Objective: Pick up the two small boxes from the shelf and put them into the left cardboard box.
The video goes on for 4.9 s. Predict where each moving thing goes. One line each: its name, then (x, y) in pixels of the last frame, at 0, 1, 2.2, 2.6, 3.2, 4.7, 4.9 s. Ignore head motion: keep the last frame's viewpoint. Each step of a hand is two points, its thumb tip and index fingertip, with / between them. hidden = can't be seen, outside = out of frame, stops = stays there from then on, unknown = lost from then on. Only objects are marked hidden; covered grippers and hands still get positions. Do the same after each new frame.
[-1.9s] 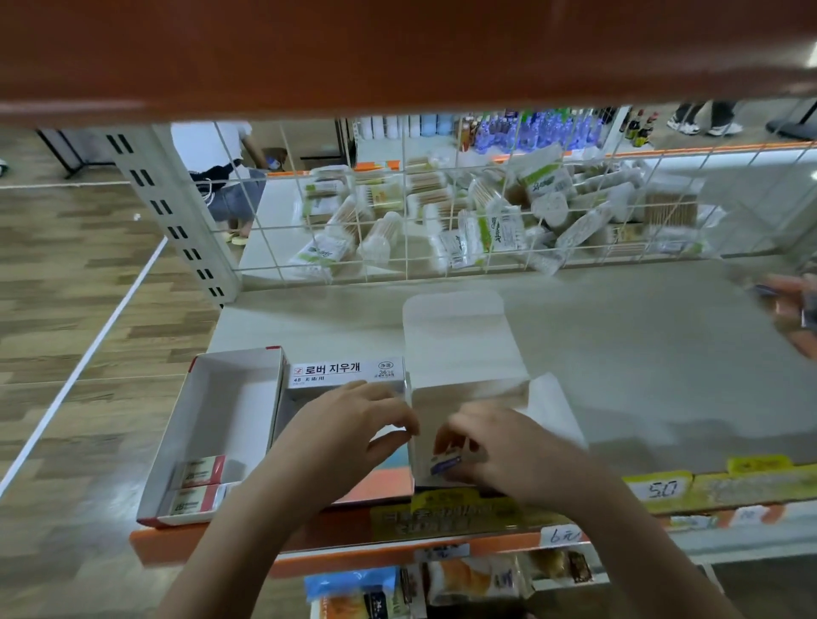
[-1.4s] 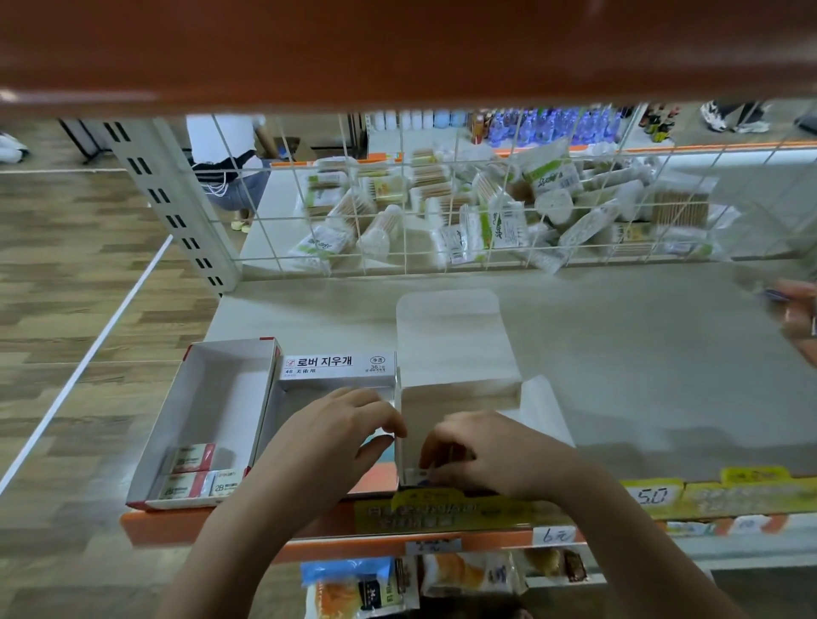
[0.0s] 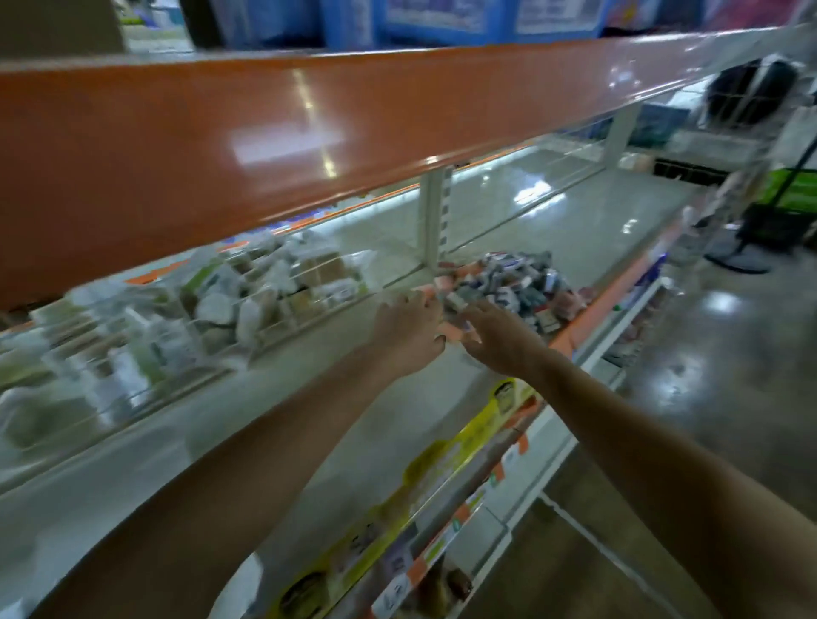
red and white boxed eraser: hidden hidden (356, 318) (184, 402) outside outside outside
red and white boxed eraser: hidden hidden (399, 312) (254, 380) (27, 517) outside outside
left hand: (441, 332)/(434, 305) (447, 316)/(442, 284) (356, 337)/(342, 309) (189, 414)/(185, 376) outside outside outside
right hand: (464, 334)/(457, 315) (538, 323)/(545, 304) (392, 314)/(396, 303) (250, 407)/(247, 361) (52, 536)/(33, 495) outside outside

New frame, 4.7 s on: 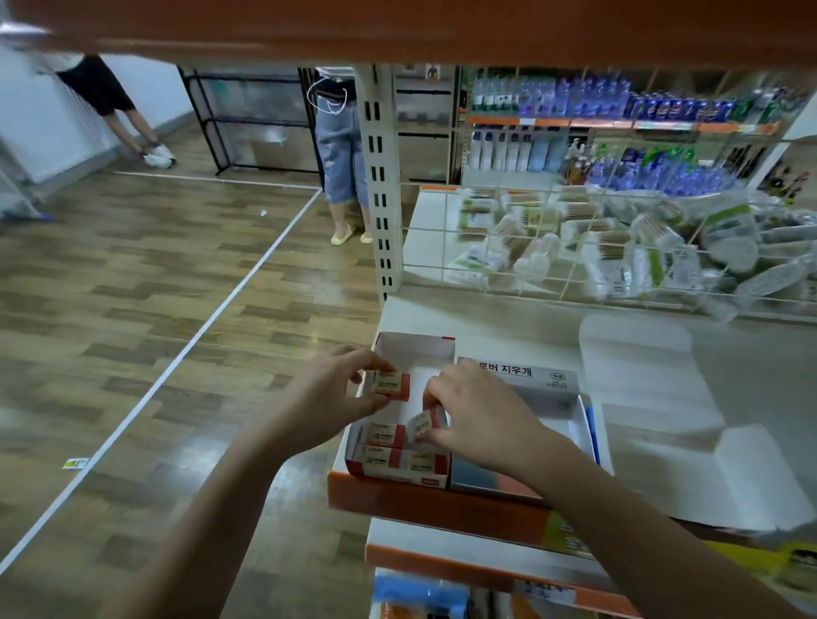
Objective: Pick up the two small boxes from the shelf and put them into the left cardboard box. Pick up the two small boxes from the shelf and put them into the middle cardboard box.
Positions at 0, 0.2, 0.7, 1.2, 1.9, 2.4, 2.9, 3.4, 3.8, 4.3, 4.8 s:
red and white boxed eraser: (389, 384) (387, 380) (397, 383) (417, 397) (429, 414) stops
red and white boxed eraser: (426, 422) (426, 428) (422, 436) (428, 439) stops
left hand: (387, 397)/(397, 369) (387, 395)/(397, 367) (395, 396)/(403, 369) (423, 399)/(433, 375) (432, 405)/(440, 400) (445, 370)/(448, 359) (708, 339)/(702, 297) outside outside outside outside
right hand: (411, 417)/(423, 397) (414, 419)/(426, 401) (415, 414)/(417, 409) (442, 382)/(467, 393) (440, 384)/(472, 405) (452, 361)/(481, 386) (709, 341)/(716, 300) outside outside outside outside

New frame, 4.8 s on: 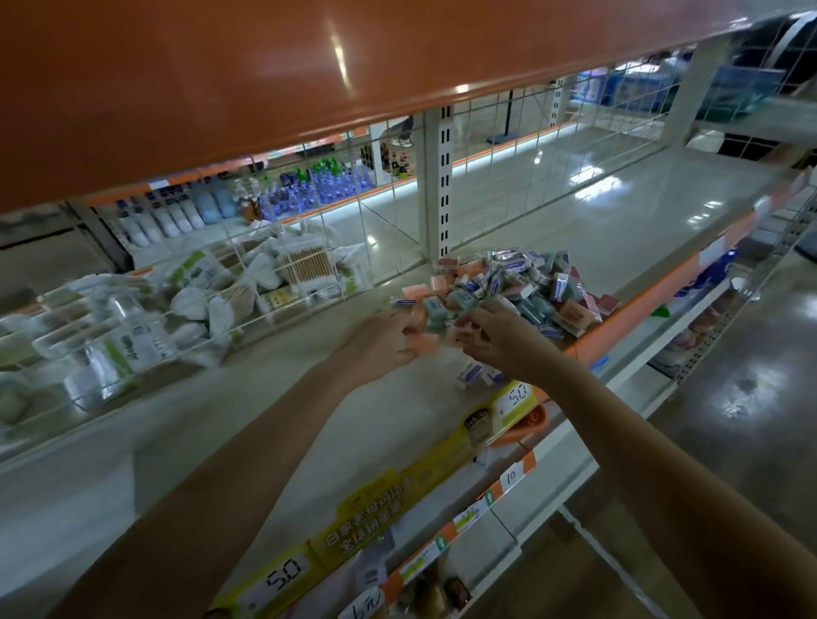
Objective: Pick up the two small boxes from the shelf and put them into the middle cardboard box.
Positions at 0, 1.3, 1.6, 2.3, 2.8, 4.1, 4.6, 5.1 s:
orange eraser: (420, 342) outside outside outside outside outside outside outside
orange eraser: (465, 337) outside outside outside outside outside stops
left hand: (420, 349)/(417, 326) outside outside outside outside outside outside outside
right hand: (463, 348)/(459, 323) outside outside outside outside outside outside outside

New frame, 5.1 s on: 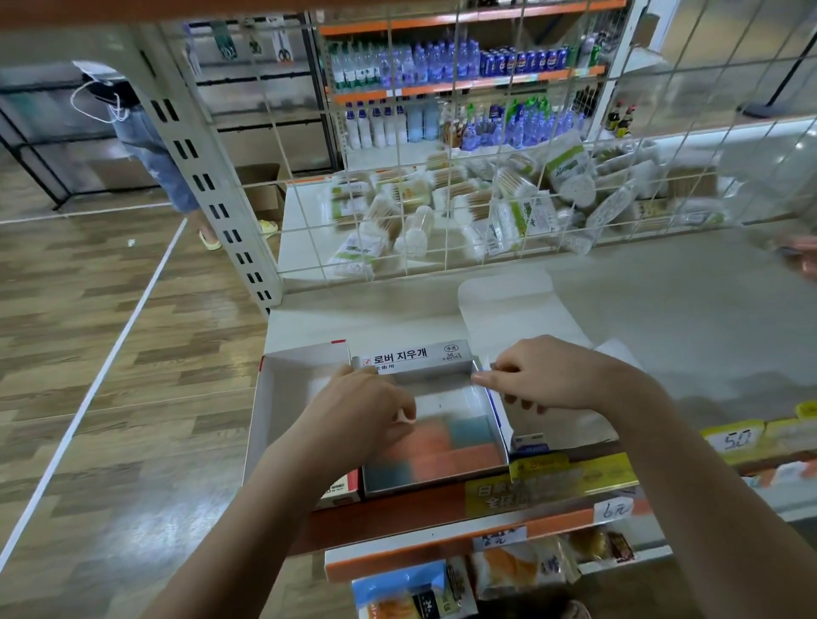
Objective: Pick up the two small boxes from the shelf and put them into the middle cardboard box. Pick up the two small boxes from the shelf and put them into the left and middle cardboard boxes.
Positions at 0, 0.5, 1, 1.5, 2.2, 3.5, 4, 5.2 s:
red and white boxed eraser: hidden hidden hidden hidden outside (729, 257) (525, 323) (283, 431)
orange eraser: hidden hidden hidden hidden outside (748, 269) (548, 303) (385, 405)
left hand: (423, 410)/(423, 402) (662, 280)/(656, 243) outside outside outside (654, 264)/(687, 237) (501, 323)/(517, 299) (292, 415)/(288, 410)
right hand: (470, 372)/(508, 397) (650, 293)/(649, 246) outside outside outside (739, 297)/(764, 254) (561, 301)/(558, 303) (386, 384)/(391, 404)

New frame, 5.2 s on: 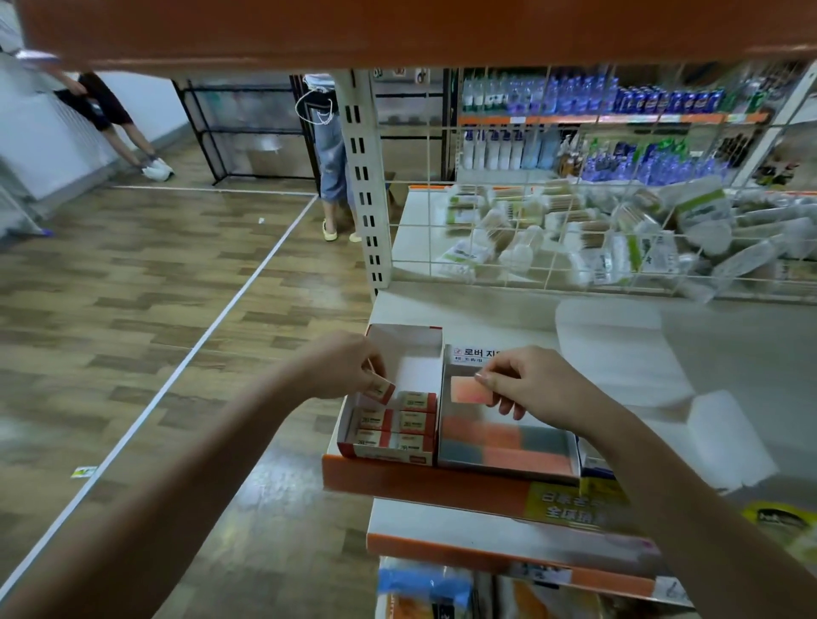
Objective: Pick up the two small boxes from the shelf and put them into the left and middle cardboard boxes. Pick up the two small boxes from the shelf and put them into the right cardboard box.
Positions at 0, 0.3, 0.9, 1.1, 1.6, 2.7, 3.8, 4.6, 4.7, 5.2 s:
orange eraser: (471, 389) (468, 392) (470, 399) (471, 402) (461, 408) hidden hidden hidden hidden (461, 409)
left hand: (387, 378)/(383, 374) (394, 380)/(388, 377) (388, 388)/(391, 385) (384, 385)/(386, 384) (461, 442)/(472, 422) outside outside outside outside outside
right hand: (476, 371)/(477, 390) (473, 374)/(474, 391) (474, 381)/(472, 391) (472, 384)/(469, 391) (464, 388)/(458, 386) outside outside outside outside outside

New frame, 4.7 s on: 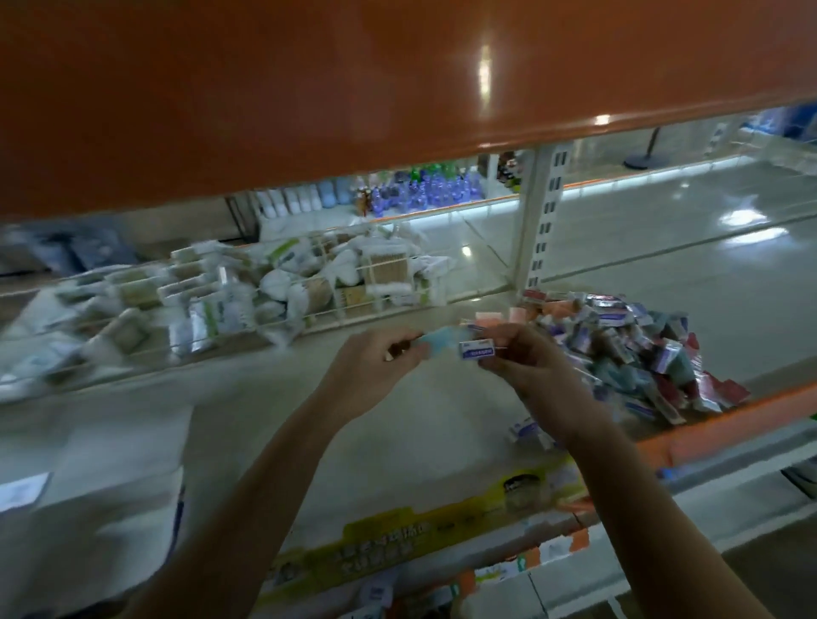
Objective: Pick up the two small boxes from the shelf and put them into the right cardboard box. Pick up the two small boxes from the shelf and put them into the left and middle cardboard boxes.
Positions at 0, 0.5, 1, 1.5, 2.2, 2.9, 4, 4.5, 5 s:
light blue eraser: (442, 340) (172, 409) outside outside outside outside outside outside hidden
white eraser with blue sleeve: (476, 348) (257, 392) (39, 535) (70, 588) (81, 607) stops
left hand: (428, 341)/(439, 347) (178, 399)/(185, 416) outside outside (8, 525)/(7, 534) outside outside/(4, 533) outside/(20, 472) (321, 363)/(337, 334)
right hand: (480, 362)/(479, 340) (273, 403)/(260, 381) (65, 527)/(45, 516) (86, 564)/(78, 559) (98, 568)/(90, 567) outside/(44, 538) (16, 560)/(19, 571) (21, 475)/(84, 475) (342, 373)/(355, 332)

